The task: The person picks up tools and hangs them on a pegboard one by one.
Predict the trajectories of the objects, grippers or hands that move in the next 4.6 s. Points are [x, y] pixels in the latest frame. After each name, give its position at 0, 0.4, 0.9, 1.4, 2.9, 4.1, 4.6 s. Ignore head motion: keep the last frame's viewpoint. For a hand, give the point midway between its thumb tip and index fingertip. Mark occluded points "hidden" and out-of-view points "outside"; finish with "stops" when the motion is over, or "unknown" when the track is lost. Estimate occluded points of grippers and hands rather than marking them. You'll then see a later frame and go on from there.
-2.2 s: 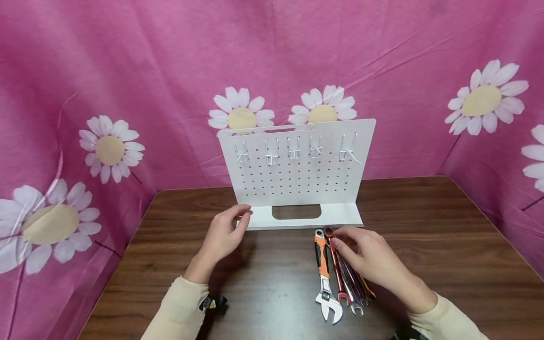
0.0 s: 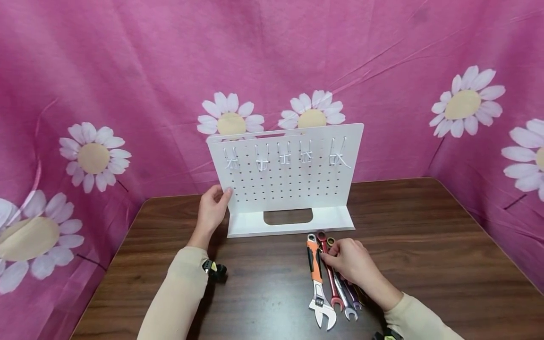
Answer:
red combination wrench: [329, 270] [333, 269] [335, 269] [333, 262] [298, 235] [272, 222] [258, 215]
right hand: [332, 262] [336, 262] [336, 261] [333, 252] [299, 225] [270, 214] [256, 209]

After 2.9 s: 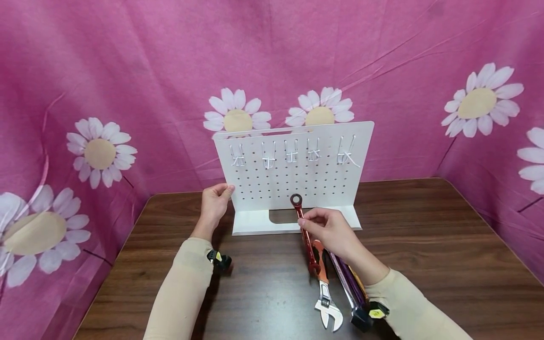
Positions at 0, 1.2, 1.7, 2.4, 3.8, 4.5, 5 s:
red combination wrench: [305, 235] [278, 221] [264, 214] [253, 205] [243, 196] [243, 189] [244, 184]
right hand: [306, 224] [277, 214] [262, 208] [251, 197] [240, 188] [243, 182] [247, 183]

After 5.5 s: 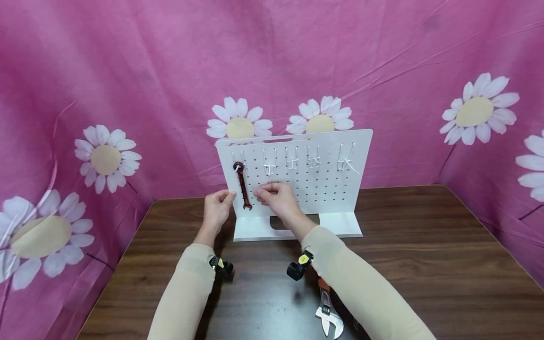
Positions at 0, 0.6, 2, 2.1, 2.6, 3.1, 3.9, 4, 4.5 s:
right hand: [260, 192] [275, 206] [325, 230] [327, 232] [343, 244] [353, 263] [357, 274] stops

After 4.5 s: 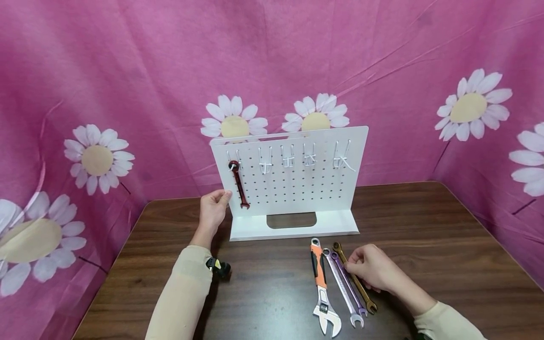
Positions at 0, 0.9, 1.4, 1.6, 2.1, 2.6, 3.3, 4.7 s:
gold combination wrench: [354, 277] [353, 269] [346, 260] [343, 254] [330, 245] [315, 235] [298, 222] [273, 206]
right hand: [356, 273] [353, 264] [346, 255] [343, 250] [331, 240] [316, 231] [301, 217] [275, 201]

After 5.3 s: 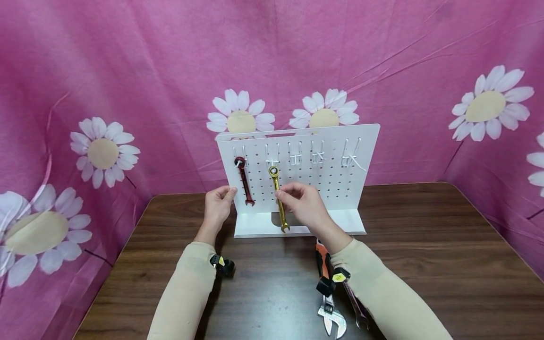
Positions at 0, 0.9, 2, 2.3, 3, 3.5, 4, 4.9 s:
gold combination wrench: [280, 200] [275, 185] [274, 180] stops
right hand: [281, 195] [279, 185] [306, 202] [316, 209] [335, 230] [346, 242] [354, 260] [347, 281]

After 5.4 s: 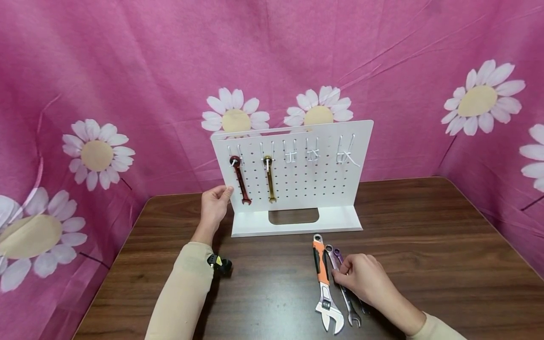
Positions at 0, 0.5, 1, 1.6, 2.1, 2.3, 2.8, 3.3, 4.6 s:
silver combination wrench: [342, 284] [347, 285] [344, 274] [338, 256] [327, 238] [324, 231] [313, 215] [302, 202] [294, 181]
right hand: [345, 279] [351, 278] [349, 269] [343, 249] [332, 233] [328, 226] [318, 209] [308, 198] [300, 177]

